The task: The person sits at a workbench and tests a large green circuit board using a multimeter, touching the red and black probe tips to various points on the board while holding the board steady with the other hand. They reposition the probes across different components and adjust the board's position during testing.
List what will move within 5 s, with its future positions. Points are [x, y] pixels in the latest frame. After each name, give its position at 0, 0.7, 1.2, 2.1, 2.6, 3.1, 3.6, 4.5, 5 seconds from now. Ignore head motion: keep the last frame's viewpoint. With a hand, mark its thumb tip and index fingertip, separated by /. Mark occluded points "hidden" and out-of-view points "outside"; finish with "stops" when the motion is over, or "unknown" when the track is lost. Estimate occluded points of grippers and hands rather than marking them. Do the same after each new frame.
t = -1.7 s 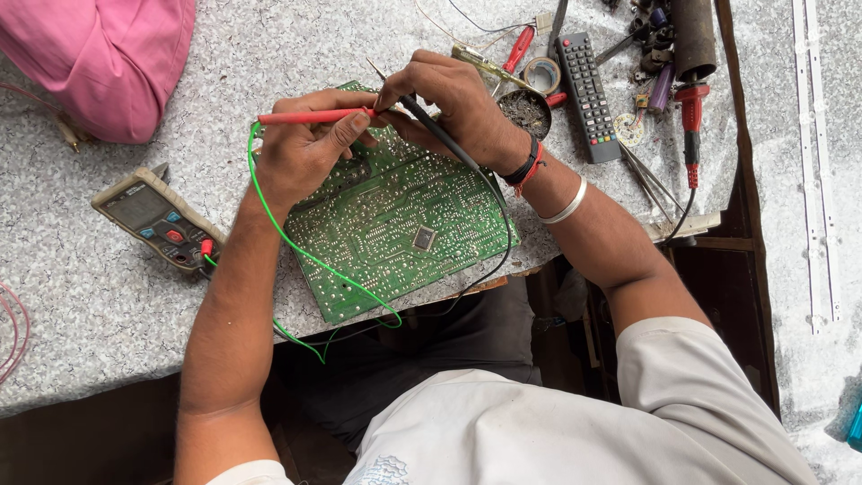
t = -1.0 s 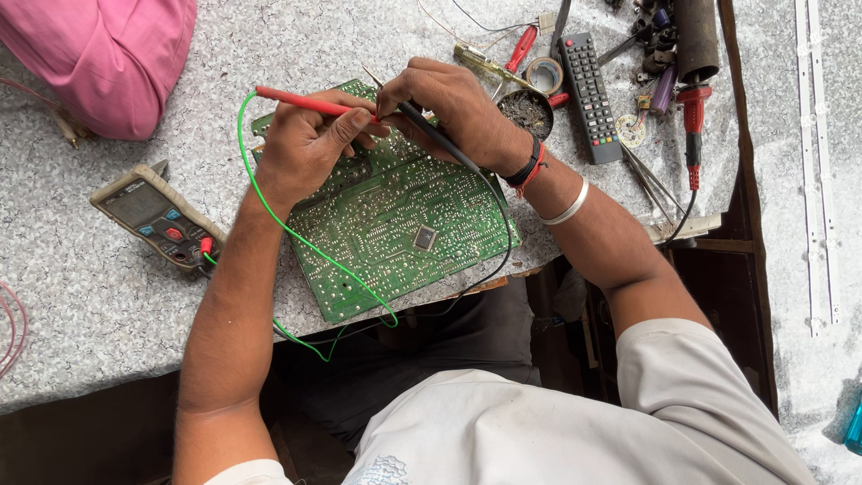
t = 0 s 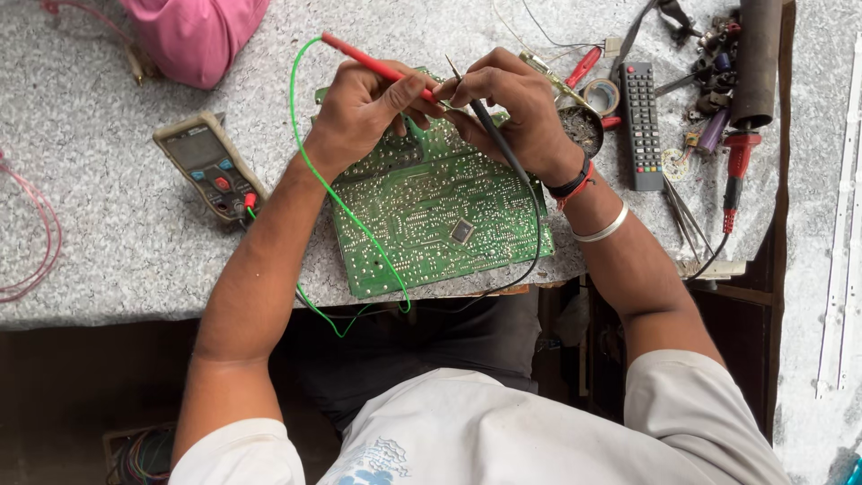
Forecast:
red multimeter probe: [379, 67] [376, 67] [359, 87] [358, 102] [350, 108] [352, 110] [353, 109] [369, 98] [371, 97]
black multimeter probe: [496, 136] [501, 125] [488, 144] [484, 151] [481, 152] [481, 152] [484, 149] [503, 96] [506, 99]
left hand: [419, 82]/[436, 91] [428, 100]/[433, 84] [430, 113]/[421, 98] [433, 119]/[418, 115] [426, 124]/[413, 119] [423, 126]/[413, 119] [426, 122]/[414, 119] [436, 110]/[422, 110] [437, 108]/[424, 108]
right hand: [451, 115]/[458, 101] [457, 100]/[470, 80] [446, 120]/[458, 107] [449, 128]/[451, 113] [444, 135]/[449, 119] [439, 135]/[446, 121] [446, 131]/[449, 118] [455, 104]/[466, 63] [457, 114]/[463, 115]

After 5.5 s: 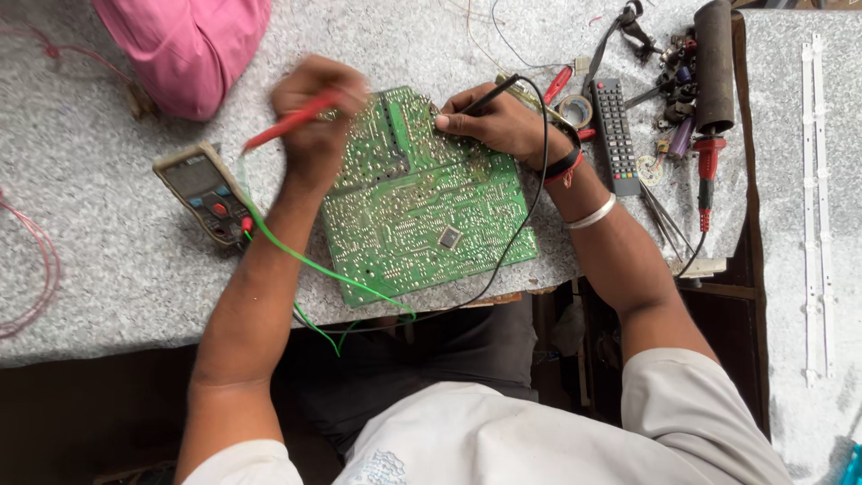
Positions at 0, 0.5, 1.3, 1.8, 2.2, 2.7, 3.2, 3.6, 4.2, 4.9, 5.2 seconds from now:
red multimeter probe: [295, 120] [310, 111] [322, 110] [332, 111] [332, 111] [333, 111] [333, 112] [335, 111] [331, 112] [331, 114] [317, 120]
black multimeter probe: [488, 97] [509, 69] [496, 89] [480, 77] [517, 85] [517, 85] [500, 98] [501, 98] [500, 100] [501, 102] [495, 110]
large green circuit board: [424, 202] [419, 159] [417, 202] stops
left hand: [358, 89]/[354, 86] [379, 95]/[369, 93] [386, 96]/[378, 99] [392, 101]/[386, 106] [393, 103]/[385, 105] [393, 103]/[385, 107] [393, 103]/[385, 104] [395, 101]/[385, 103] [390, 104]/[382, 104] [391, 104]/[380, 105] [382, 109]/[375, 111]
right hand: [436, 124]/[447, 138] [454, 92]/[457, 105] [447, 113]/[447, 121] [495, 62]/[473, 75] [462, 103]/[457, 94] [460, 102]/[457, 96] [453, 119]/[444, 93] [452, 121]/[450, 98] [449, 121]/[446, 100] [452, 123]/[440, 98] [451, 129]/[437, 106]

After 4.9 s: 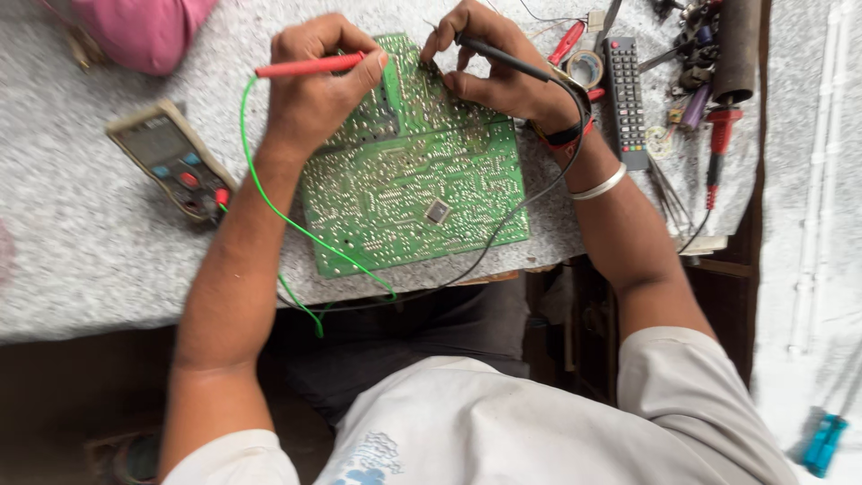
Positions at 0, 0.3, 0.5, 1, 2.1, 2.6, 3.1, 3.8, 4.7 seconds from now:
red multimeter probe: [314, 66] [297, 72] [291, 73] [289, 74] [284, 76] [285, 75] [286, 78] [322, 93] [327, 100]
black multimeter probe: [505, 58] [498, 67] [487, 68] [483, 68] [482, 66] [478, 60] [475, 62] [475, 68] [476, 72]
left hand: [382, 56]/[369, 57] [372, 62]/[363, 64] [365, 62]/[355, 63] [363, 64]/[354, 66] [357, 65]/[348, 63] [360, 68]/[352, 65] [362, 71]/[353, 65] [386, 110]/[383, 85] [389, 122]/[390, 94]
right hand: [450, 81]/[437, 52] [449, 88]/[435, 60] [437, 82]/[431, 57] [432, 81]/[425, 58] [424, 85]/[427, 61] [425, 82]/[424, 59] [419, 83]/[423, 62] [415, 89]/[423, 66] [413, 89]/[421, 69]

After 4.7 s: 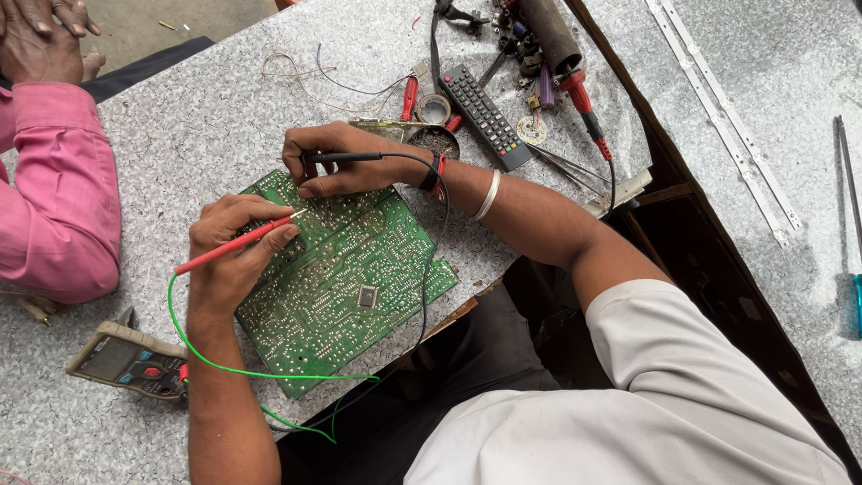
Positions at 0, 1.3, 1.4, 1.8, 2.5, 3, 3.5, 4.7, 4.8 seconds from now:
red multimeter probe: [236, 244] [249, 218] [246, 217] [251, 219] [252, 213] [250, 218] [249, 220] [249, 226] [247, 227]
black multimeter probe: [346, 156] [350, 145] [352, 143] [362, 147] [358, 142] [358, 151] [348, 160] [357, 155] [351, 146]
left hand: [297, 231]/[286, 210] [304, 210]/[291, 197] [304, 208]/[290, 195] [306, 211]/[293, 198] [307, 204]/[292, 191] [310, 207]/[293, 193] [309, 209]/[292, 195] [304, 213]/[293, 200] [304, 214]/[292, 200]
right hand: [302, 197]/[301, 177] [307, 181]/[304, 164] [309, 179]/[306, 165] [311, 182]/[310, 170] [322, 161]/[312, 152] [315, 168]/[309, 160] [312, 164]/[306, 161] [305, 170]/[311, 149] [304, 167]/[311, 149]

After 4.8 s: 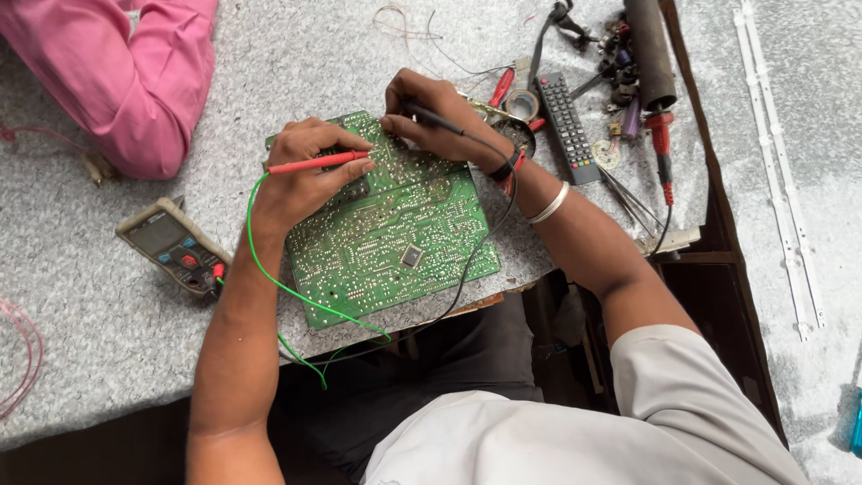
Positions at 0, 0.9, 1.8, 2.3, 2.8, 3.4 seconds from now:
black multimeter probe: [434, 119] [444, 104] [447, 92] [497, 47] [475, 75] [447, 110]
right hand: [384, 124]/[396, 109] [396, 127]/[401, 115] [398, 100]/[403, 97] [476, 10]/[444, 29] unknown

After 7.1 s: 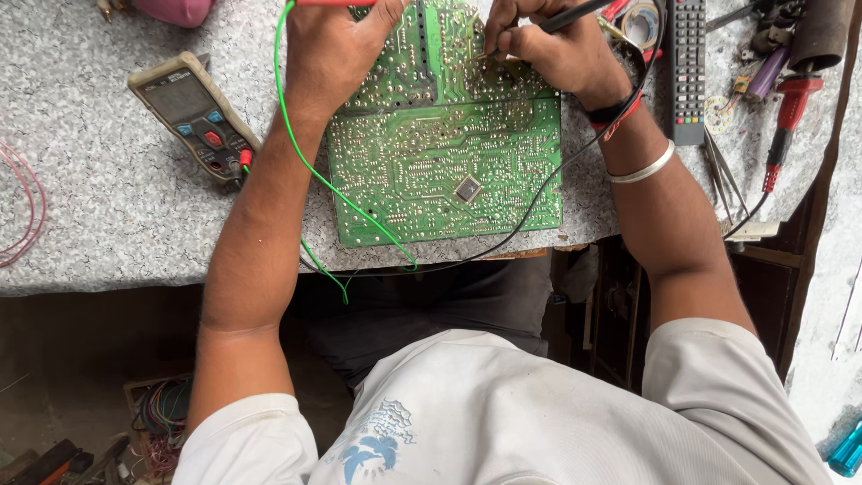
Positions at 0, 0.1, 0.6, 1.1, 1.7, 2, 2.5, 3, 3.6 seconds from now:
red multimeter probe: [337, 3] outside [370, 19] [367, 40] [349, 47] [353, 47] [364, 45] [378, 37] [383, 37]
black multimeter probe: [571, 16] [573, 7] outside [524, 3] [491, 16] [497, 20] [504, 23] [522, 15] [525, 20]
left hand: [399, 3]/outside [402, 0]/outside [430, 13]/outside [429, 42]/[426, 19] [412, 51]/[404, 30] [417, 49]/[411, 23] [425, 44]/[423, 22] [434, 41]/[430, 18] [442, 40]/[437, 17]
right hand: [510, 43]/[496, 48] [506, 33]/[494, 39] outside [470, 14]/[450, 3] [441, 30]/[431, 45] [442, 31]/[443, 52] [446, 30]/[462, 52] [452, 23]/[472, 51] [454, 24]/[480, 51]

